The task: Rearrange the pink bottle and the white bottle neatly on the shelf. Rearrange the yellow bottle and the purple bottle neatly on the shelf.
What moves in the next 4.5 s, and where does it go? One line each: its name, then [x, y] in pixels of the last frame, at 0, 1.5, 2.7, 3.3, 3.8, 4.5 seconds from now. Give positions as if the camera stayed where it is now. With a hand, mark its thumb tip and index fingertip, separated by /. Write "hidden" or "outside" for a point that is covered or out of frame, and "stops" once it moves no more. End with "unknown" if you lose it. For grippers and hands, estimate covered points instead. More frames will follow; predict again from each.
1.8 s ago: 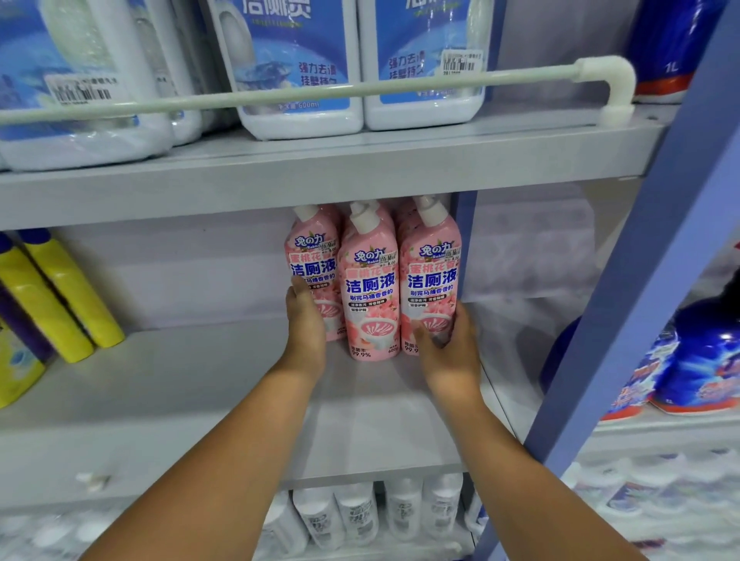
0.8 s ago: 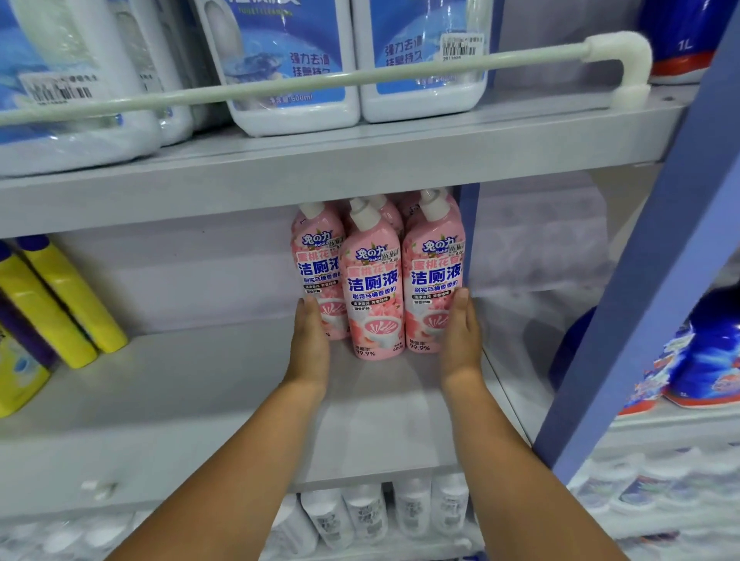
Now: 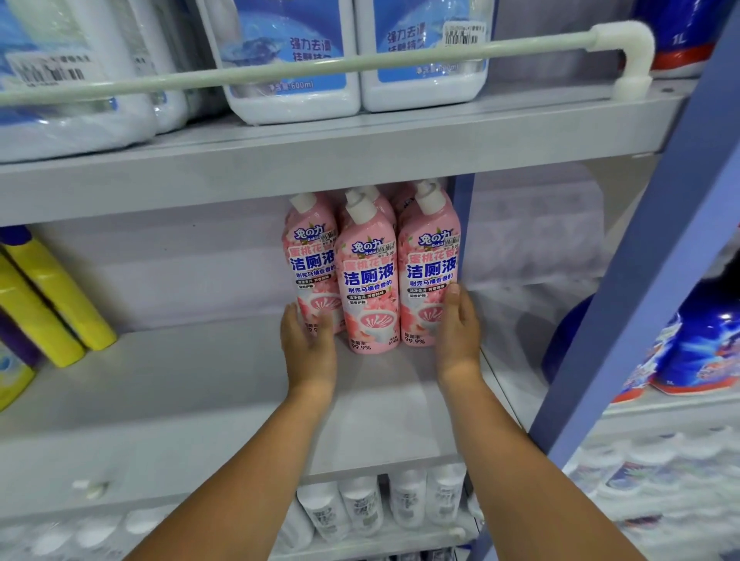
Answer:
pink toilet cleaner bottle: [312, 264] hidden [286, 277] stops
yellow bottle with blue cap: hidden outside [43, 327] [122, 279] stops
yellow bottle with blue cap: hidden outside [148, 301] [138, 280] [53, 266] [53, 266]
yellow bottle with blue cap: [35, 310] [35, 310] [35, 310] [35, 310] [48, 284] [78, 285]
yellow bottle with blue cap: [64, 289] [64, 289] [64, 289] [64, 289] [46, 283] [131, 302]
left hand: [326, 303]/[315, 300] outside [53, 340]/[42, 323] [37, 327]/[23, 316] [29, 285]/outside [56, 304]/[16, 265]
right hand: [448, 285]/[440, 280] outside [157, 314]/[177, 293] [157, 318]/[168, 319] [24, 287]/[29, 273] [116, 293]/[141, 271]

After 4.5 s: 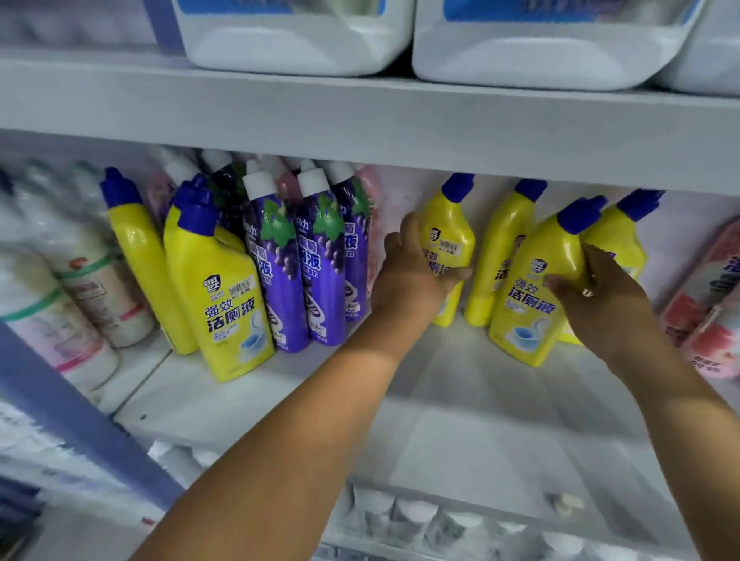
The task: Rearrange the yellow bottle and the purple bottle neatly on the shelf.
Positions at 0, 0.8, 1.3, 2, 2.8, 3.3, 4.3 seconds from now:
yellow bottle with blue cap: [543, 287] [526, 263] stops
yellow bottle with blue cap: [220, 291] [220, 291] [220, 291] [220, 291] [249, 294] [486, 316] [553, 289]
yellow bottle with blue cap: [179, 226] [179, 226] [179, 226] [179, 226] [179, 226] [229, 277] [401, 291]
purple toilet cleaner bottle: [275, 260] [305, 252] [429, 292] [481, 259] stops
purple toilet cleaner bottle: [321, 257] [344, 264] [547, 305] [642, 273] stops
left hand: [466, 270]/[418, 218] [325, 248]/[283, 201] [477, 273]/[426, 227] [409, 282]/[371, 252] [174, 267]/[154, 240] [246, 256]/[201, 239] [299, 214]/[265, 188]
right hand: [548, 276]/[564, 255] [340, 268]/[346, 248] [553, 313]/[562, 286] [664, 297]/[660, 301] [230, 315]/[252, 278] [464, 322]/[487, 308] [401, 310]/[394, 292]

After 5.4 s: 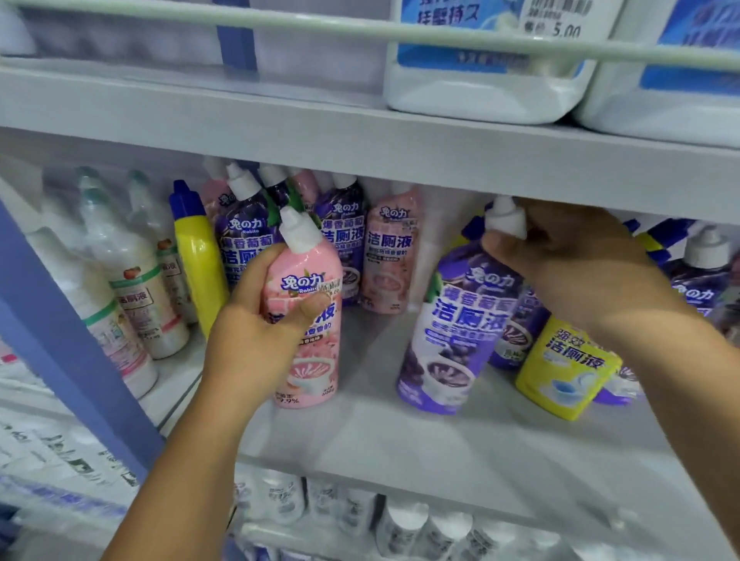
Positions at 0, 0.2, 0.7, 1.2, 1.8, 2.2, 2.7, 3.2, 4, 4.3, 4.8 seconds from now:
purple toilet cleaner bottle: [462, 318] [519, 329] [535, 318] stops
pink toilet cleaner bottle: [303, 315] [302, 311] [279, 313] [267, 317] [272, 316] [325, 335] outside outside outside outside outside
pink toilet cleaner bottle: [390, 249] [390, 249] [390, 249] [360, 249] [384, 335] [458, 339] outside outside outside outside outside
left hand: [322, 296]/[290, 249] [321, 293]/[284, 255] [301, 296]/[266, 250] [290, 304]/[257, 255] [295, 335]/[273, 301] [333, 383]/[322, 347] outside outside outside outside outside
right hand: [482, 231]/[485, 230] [527, 248]/[526, 246] unknown

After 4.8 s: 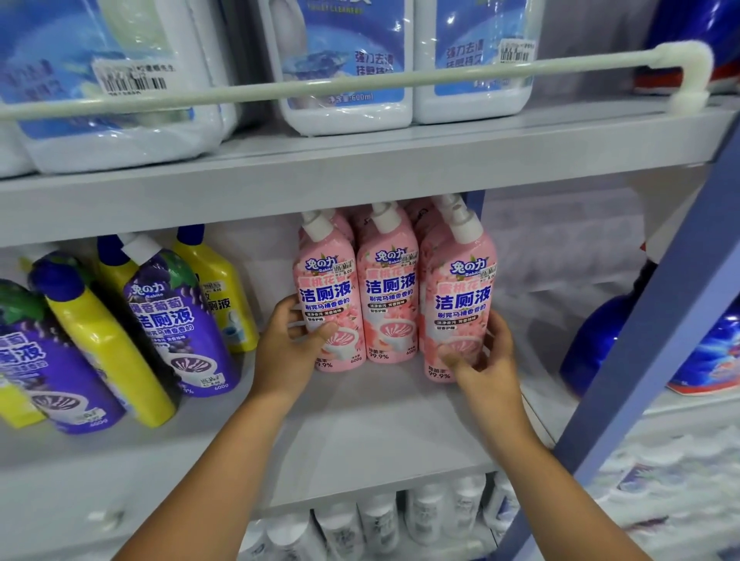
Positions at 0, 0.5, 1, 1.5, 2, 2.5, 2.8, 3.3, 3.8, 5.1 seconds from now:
purple toilet cleaner bottle: outside outside outside outside outside outside outside outside [48, 384] outside
left hand: [335, 323]/[316, 300] [338, 323]/[316, 299] [336, 322]/[318, 304] [291, 332]/[271, 320] outside outside outside outside outside outside
right hand: [441, 349]/[477, 307] [445, 350]/[475, 309] [448, 349]/[475, 308] [401, 369]/[447, 322] [127, 430]/[128, 392] outside outside outside outside outside

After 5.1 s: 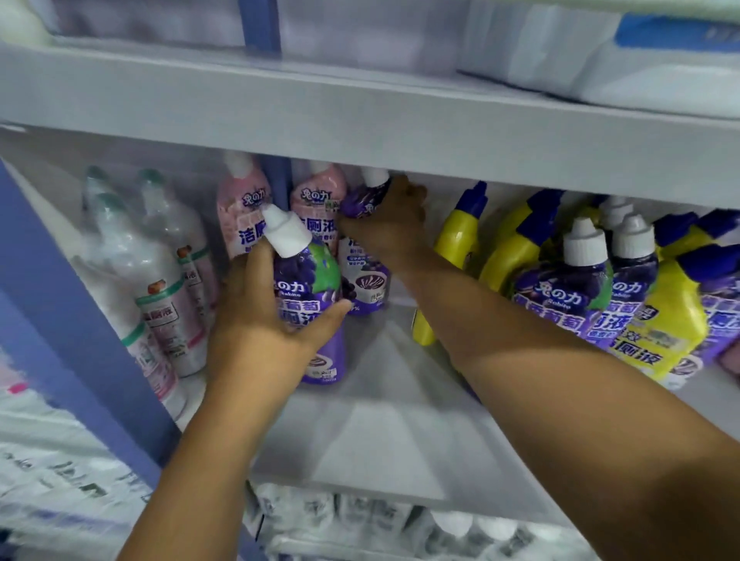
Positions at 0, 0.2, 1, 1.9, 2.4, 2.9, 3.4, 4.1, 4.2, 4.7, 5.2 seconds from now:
purple toilet cleaner bottle: [304, 301] [313, 298] [643, 374] [644, 359] stops
purple toilet cleaner bottle: [367, 245] [376, 251] outside [711, 358] stops
pink toilet cleaner bottle: [244, 211] [244, 211] [244, 211] [244, 211] [251, 221] [263, 234] [313, 299] [647, 459] outside outside outside
pink toilet cleaner bottle: [319, 208] [319, 208] [319, 208] [319, 208] [321, 234] [322, 241] [425, 332] outside outside outside outside
left hand: [347, 308]/[292, 242] [347, 325]/[308, 262] [688, 425]/[641, 350] [399, 326]/[381, 307] [282, 263]/[254, 257] [277, 277]/[257, 268] [318, 355]/[298, 319] [615, 535]/[605, 477] outside outside outside
right hand: [336, 221]/[382, 188] [340, 241]/[384, 208] [730, 369]/outside [514, 365]/[521, 305] [317, 230]/[335, 218] [318, 237]/[331, 220] [414, 356]/[436, 317] outside outside outside outside

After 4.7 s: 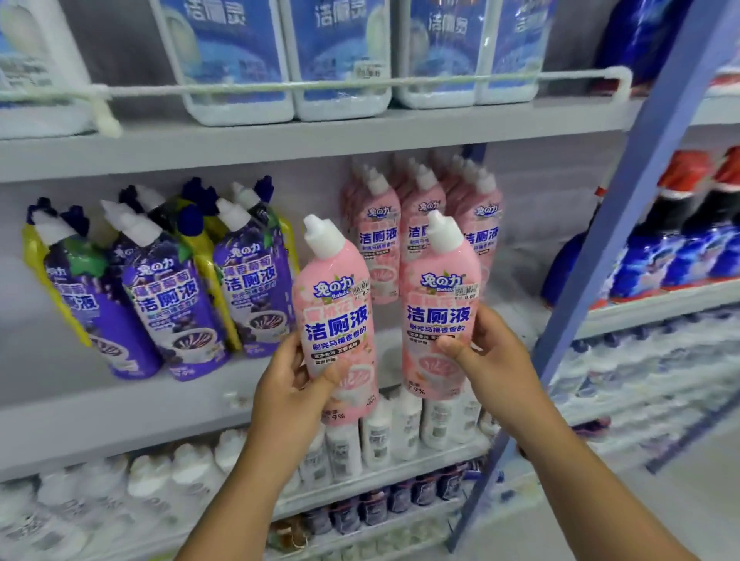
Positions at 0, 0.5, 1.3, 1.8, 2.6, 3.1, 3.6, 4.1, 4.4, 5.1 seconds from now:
pink toilet cleaner bottle: [479, 226] [479, 226] [479, 226] [479, 226] [479, 226] [475, 239] [478, 243] [478, 243] hidden hidden
pink toilet cleaner bottle: [335, 324] [372, 268] [386, 255] stops
pink toilet cleaner bottle: [441, 310] [435, 266] [430, 258] [432, 249] stops
left hand: [345, 363]/[329, 329] [376, 300]/[366, 282] [390, 299]/[380, 264] [390, 293]/[377, 257] [380, 297]/[373, 266] [383, 304]/[368, 275] [376, 294]/[342, 274] [329, 319]/[322, 304] [238, 363]/[227, 350] [178, 329]/[152, 306]
right hand: [441, 337]/[442, 305] [439, 286]/[437, 259] [434, 306]/[452, 285] [431, 291]/[451, 281] [427, 281]/[462, 243] [465, 285]/[478, 257] [476, 276]/[498, 257] [405, 311]/[413, 298] [338, 335]/[338, 324] [264, 314]/[270, 288]

